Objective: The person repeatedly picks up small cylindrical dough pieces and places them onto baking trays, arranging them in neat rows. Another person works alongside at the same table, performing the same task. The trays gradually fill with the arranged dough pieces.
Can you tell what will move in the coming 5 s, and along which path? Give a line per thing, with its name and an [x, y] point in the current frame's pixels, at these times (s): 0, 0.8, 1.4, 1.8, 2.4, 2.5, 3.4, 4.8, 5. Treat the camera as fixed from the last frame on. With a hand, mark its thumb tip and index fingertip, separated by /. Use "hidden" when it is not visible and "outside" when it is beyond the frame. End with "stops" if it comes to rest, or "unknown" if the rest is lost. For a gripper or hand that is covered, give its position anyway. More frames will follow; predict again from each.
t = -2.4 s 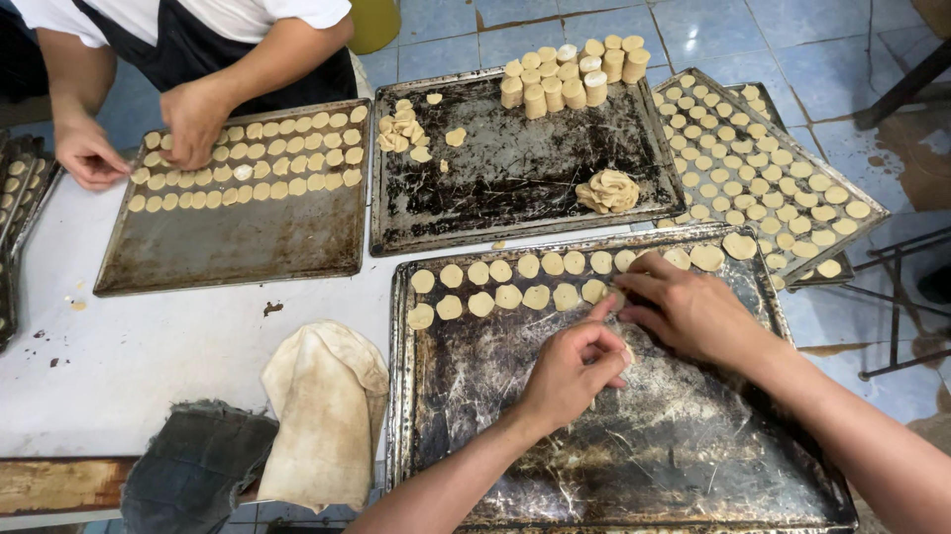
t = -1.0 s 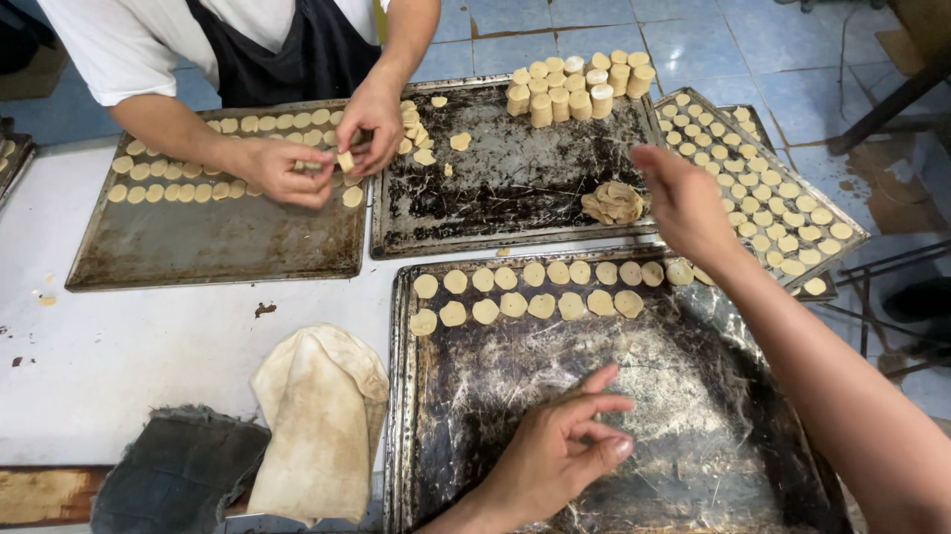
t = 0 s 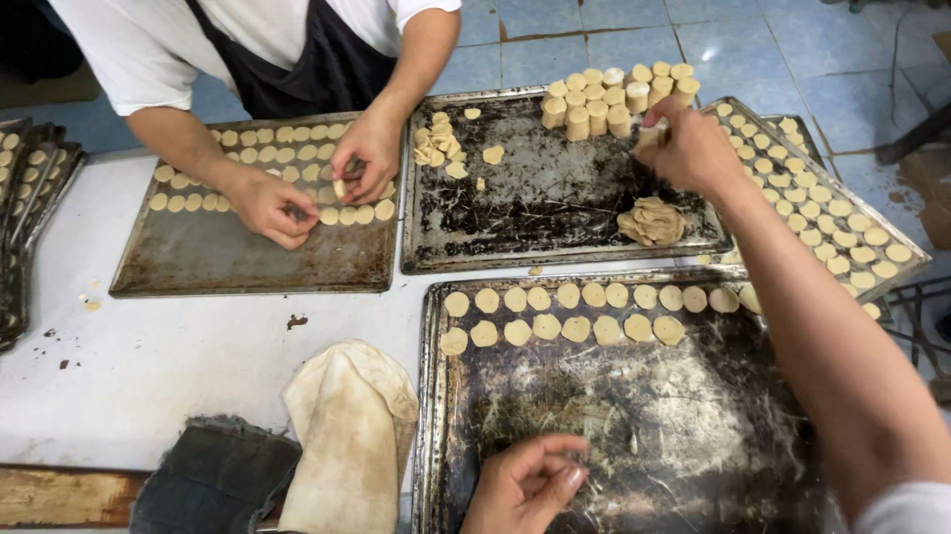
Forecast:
stack of dough slices: [651, 138] [655, 382] [696, 366] [703, 368] [714, 376] [711, 382] [446, 433] [462, 410] [482, 406]
round dough slice: hidden [668, 377] [734, 326] stops
round dough slice: hidden hidden hidden hidden hidden hidden hidden [500, 372] [519, 354]
left hand: [574, 472]/[579, 444] [668, 394]/[666, 364] [713, 379]/[711, 349] [721, 383]/[721, 351] [727, 393]/[728, 356] [723, 398]/[724, 363] [451, 446]/[449, 409] [470, 420]/[470, 391] [488, 418]/[492, 389]
right hand: [640, 160]/[645, 131] [703, 371]/[699, 370] [739, 351]/[753, 347] [742, 379]/[742, 368] [786, 338]/[805, 342] [755, 381]/[757, 378] [459, 379]/[467, 371] [496, 379]/[504, 376] [503, 408]/[506, 409]

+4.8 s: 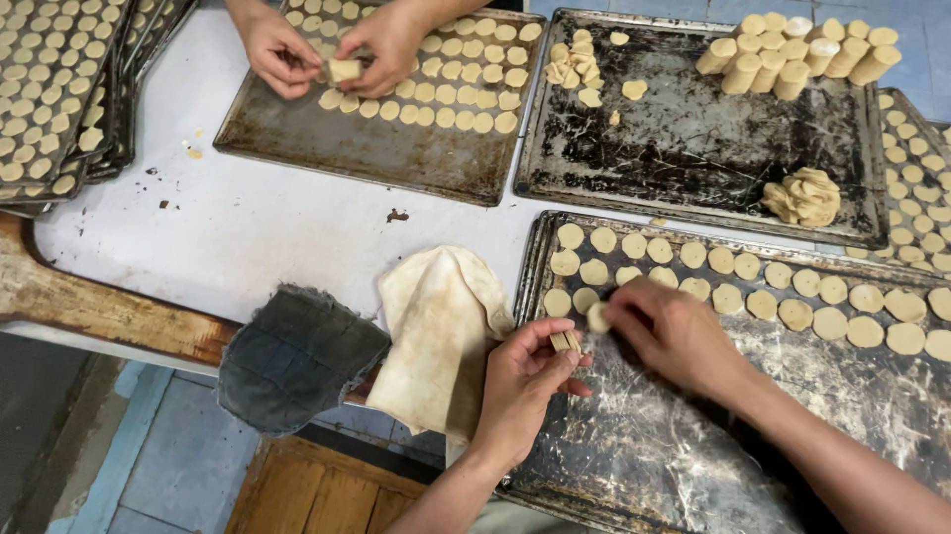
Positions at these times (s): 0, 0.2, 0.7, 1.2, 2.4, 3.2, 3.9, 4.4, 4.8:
stack of dough slices: [565, 343] [588, 344] [623, 353] [664, 360] [755, 374] [828, 407] [838, 397] hidden hidden
round dough slice: hidden hidden [631, 353] [661, 316] stops
left hand: [573, 354]/[574, 327] [594, 356]/[599, 330] [631, 365]/[639, 337] [674, 378]/[677, 337] [757, 388]/[758, 392] [828, 418]/[810, 421] [835, 405]/[843, 405] [820, 515]/[820, 492] [518, 352]/[497, 300]
right hand: [607, 321]/[611, 320] [612, 351]/[611, 353] [660, 353]/[654, 358] [711, 341]/[711, 338] [789, 393]/[775, 384] [871, 364]/[869, 358] [876, 411]/[876, 400] [902, 388]/[950, 402] [880, 367]/[917, 377]

